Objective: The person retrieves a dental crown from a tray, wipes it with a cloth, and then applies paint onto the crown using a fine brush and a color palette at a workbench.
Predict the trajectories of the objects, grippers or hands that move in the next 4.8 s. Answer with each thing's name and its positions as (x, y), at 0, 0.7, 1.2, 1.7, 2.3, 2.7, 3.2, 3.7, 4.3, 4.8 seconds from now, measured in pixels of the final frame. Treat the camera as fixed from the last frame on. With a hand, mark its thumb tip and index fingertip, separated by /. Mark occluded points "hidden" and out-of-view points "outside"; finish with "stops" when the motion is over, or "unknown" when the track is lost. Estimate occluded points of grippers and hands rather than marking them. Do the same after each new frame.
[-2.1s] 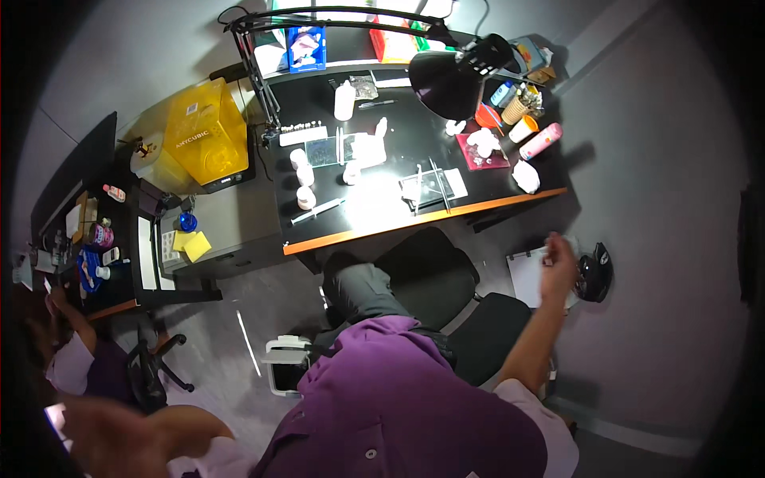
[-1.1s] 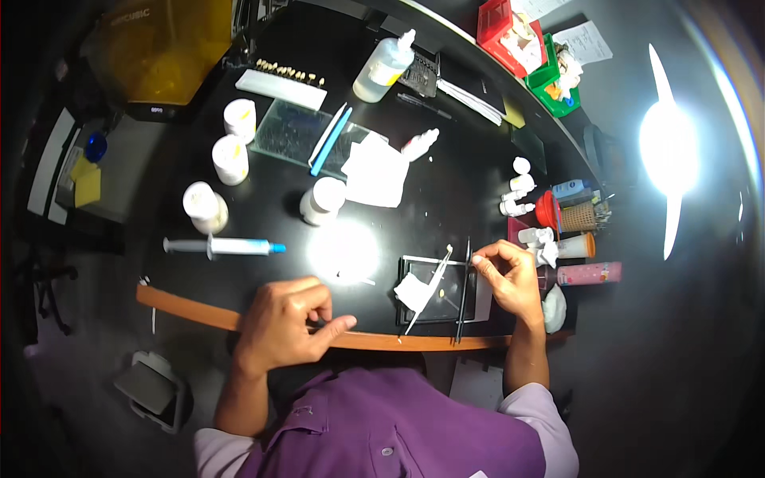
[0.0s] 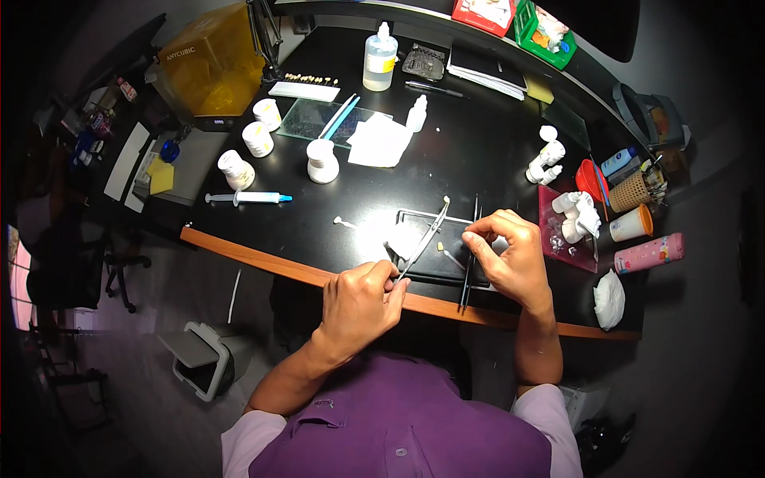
metal tweezers: (426, 241) (452, 232) (514, 210) (508, 210) (490, 188) (489, 190) (478, 188) (479, 190) (484, 189) (487, 182)
small dental crown: (446, 200) (482, 185) (510, 163) (502, 168) (478, 173) (483, 176) (466, 180) hidden hidden (469, 169)
small folded white tissue: (405, 240) (405, 240) (405, 240) (400, 238) (434, 155) (437, 167) (447, 172) (457, 174) (459, 176) (461, 180)
left hand: (401, 281)/(390, 280) (419, 275)/(414, 278) (407, 250)/(404, 236) (396, 243)/(399, 228) (419, 132)/(447, 146) (429, 149)/(450, 158) (438, 152)/(456, 168) (447, 159)/(467, 173) (451, 162)/(467, 176) (453, 169)/(471, 181)
right hand: (469, 236)/(472, 233) (464, 229)/(459, 225) (522, 201)/(498, 207) (512, 199)/(484, 214) (492, 188)/(475, 196) (491, 191)/(475, 194) (478, 193)/(477, 190) (474, 198)/(480, 183) (482, 196)/(487, 183) (487, 191)/(493, 177)

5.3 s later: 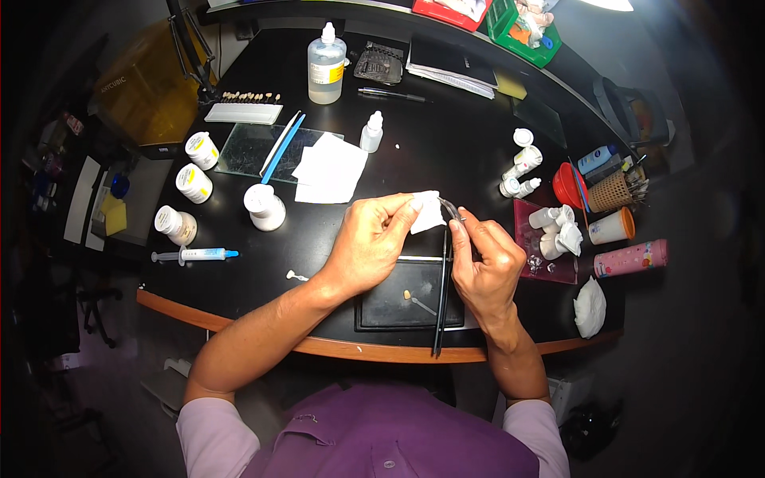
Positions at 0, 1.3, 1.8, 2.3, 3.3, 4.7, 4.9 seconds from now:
metal tweezers: (455, 215) (446, 234) (445, 227) (444, 227) (470, 244) (443, 229) (441, 227)
small dental crown: hidden (433, 206) (431, 212) (427, 213) (463, 198) hidden hidden
small folded white tissue: (427, 210) (384, 217) (390, 221) (389, 221) (386, 210) (432, 200) (433, 199)
left hand: (419, 203)/(431, 202) (433, 218)/(431, 195) (429, 221)/(432, 204) (428, 220)/(428, 208) (379, 209)/(378, 192) (412, 208)/(420, 187) (423, 216)/(424, 193)
right hand: (455, 224)/(462, 209) (450, 237)/(435, 240) (443, 234)/(442, 241) (442, 233)/(446, 244) (478, 234)/(452, 253) (447, 234)/(435, 245) (444, 235)/(435, 244)

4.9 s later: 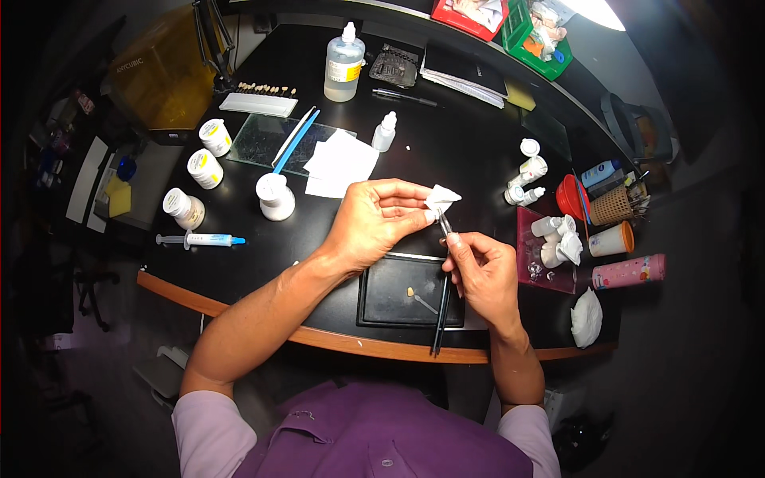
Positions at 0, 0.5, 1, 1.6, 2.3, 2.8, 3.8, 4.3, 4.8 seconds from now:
metal tweezers: (447, 228) (446, 230) (457, 255) (461, 254) (455, 226) (390, 162) (395, 279) (392, 266) (410, 185)
small dental crown: hidden hidden hidden hidden (455, 175) (444, 211) (422, 274) (417, 259) (433, 179)
small folded white tissue: (441, 200) (443, 203) (441, 207) (441, 208) (410, 215) (391, 219) (391, 219) (391, 219) hidden
black rectangular tray: (411, 292) (411, 292) (411, 292) (411, 292) (411, 292) (411, 292) (411, 287) (417, 279) (436, 209)
fine dark-handled paintbrush: (440, 299) (440, 299) (440, 299) (440, 299) (440, 299) (440, 299) (450, 278) (494, 264) (511, 268)
thin black paintbrush: (445, 300) (445, 300) (445, 300) (445, 300) (445, 300) (445, 300) (461, 287) (511, 273) (540, 282)
tooth shade tab with clear stem: (421, 300) (421, 300) (421, 300) (421, 300) (421, 300) (421, 300) (423, 300) (425, 290) (439, 213)
left hand: (431, 216)/(432, 194) (429, 214)/(433, 200) (429, 212)/(430, 193) (432, 211)/(436, 200) (450, 223)/(456, 221) (394, 171)/(403, 186) (388, 320)/(373, 288) (388, 307)/(367, 277) (404, 235)/(388, 197)
right hand: (449, 236)/(440, 245) (449, 237)/(438, 247) (462, 238)/(439, 259) (468, 239)/(442, 263) (462, 233)/(441, 228) (473, 249)/(472, 252) (454, 295)/(467, 293) (486, 287)/(491, 287) (501, 293)/(505, 292)

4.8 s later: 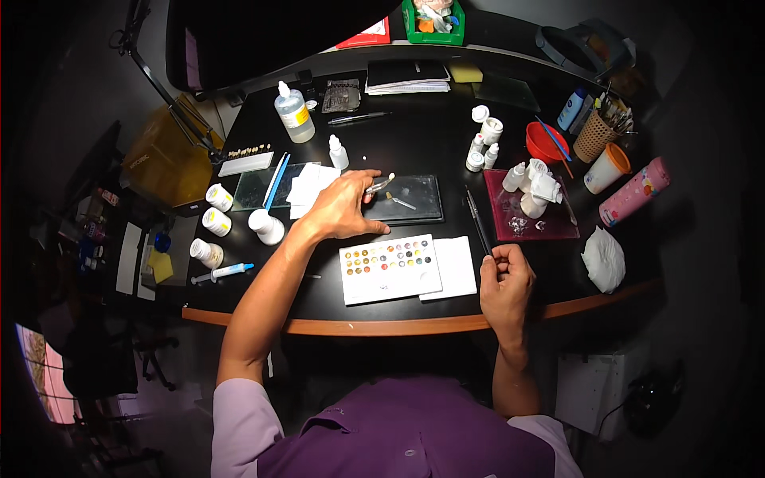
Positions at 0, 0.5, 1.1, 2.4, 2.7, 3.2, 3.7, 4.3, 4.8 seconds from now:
metal tweezers: (374, 188) (353, 182) (362, 191) (370, 202) (368, 198) (369, 201) (374, 205) (377, 208) (379, 209)
small dental crown: (392, 176) (365, 166) (380, 178) (389, 194) (388, 190) (392, 194) (396, 203) (400, 207) (404, 209)
fine dark-handled paintbrush: (478, 227) (418, 189) (403, 189) (399, 190) (393, 176) (470, 238) (453, 290) (464, 302) (465, 301)
thin black paintbrush: (482, 225) (425, 190) (428, 196) stops
left hand: (383, 231)/(360, 203) (367, 202)/(353, 185) (360, 207)/(353, 193) (362, 216)/(351, 209) (358, 212)/(351, 202) (369, 216)/(352, 211) (371, 211)/(355, 213) (374, 214)/(357, 215) (379, 217)/(363, 211)
right hand: (487, 257)/(491, 255) (440, 204)/(444, 202) (428, 205)/(433, 199) (415, 196)/(423, 195) (416, 182)/(422, 185) (501, 233)/(498, 212) (469, 283)/(465, 275) (463, 296)/(462, 295) (464, 296)/(463, 295)

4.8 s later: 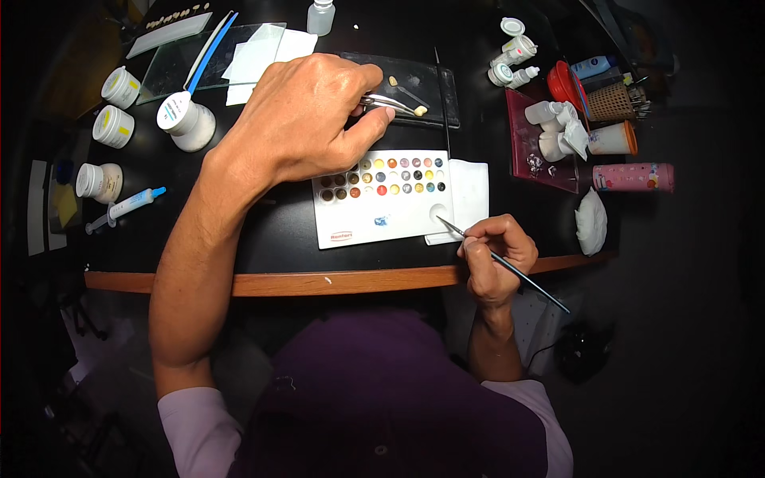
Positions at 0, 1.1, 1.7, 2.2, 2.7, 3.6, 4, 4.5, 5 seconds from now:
metal tweezers: (380, 102) (418, 117) (423, 124) (425, 128) (428, 127) (407, 101) (420, 115) stops
small dental crown: (421, 110) (437, 134) (440, 144) (442, 145) (444, 147) (432, 86) (443, 92) (443, 86) (453, 106)
fine dark-handled paintbrush: (503, 263) (525, 216) (513, 242) (511, 243) (516, 244) (528, 195) (504, 171) (509, 171) (530, 180)
left hand: (380, 114)/(351, 100) (408, 125)/(421, 113) (417, 139)/(444, 117) (420, 140)/(450, 119) (422, 139)/(445, 119) (405, 106)/(414, 96) (416, 120)/(430, 125) (415, 119)/(441, 130) (408, 118)/(430, 112)
right hand: (472, 238)/(471, 238) (479, 172)/(494, 169) (467, 187)/(492, 190) (467, 189)/(490, 194) (471, 189)/(492, 193) (494, 137)/(498, 130) (464, 109)/(464, 105) (470, 110)/(464, 105) (508, 121)/(503, 96)

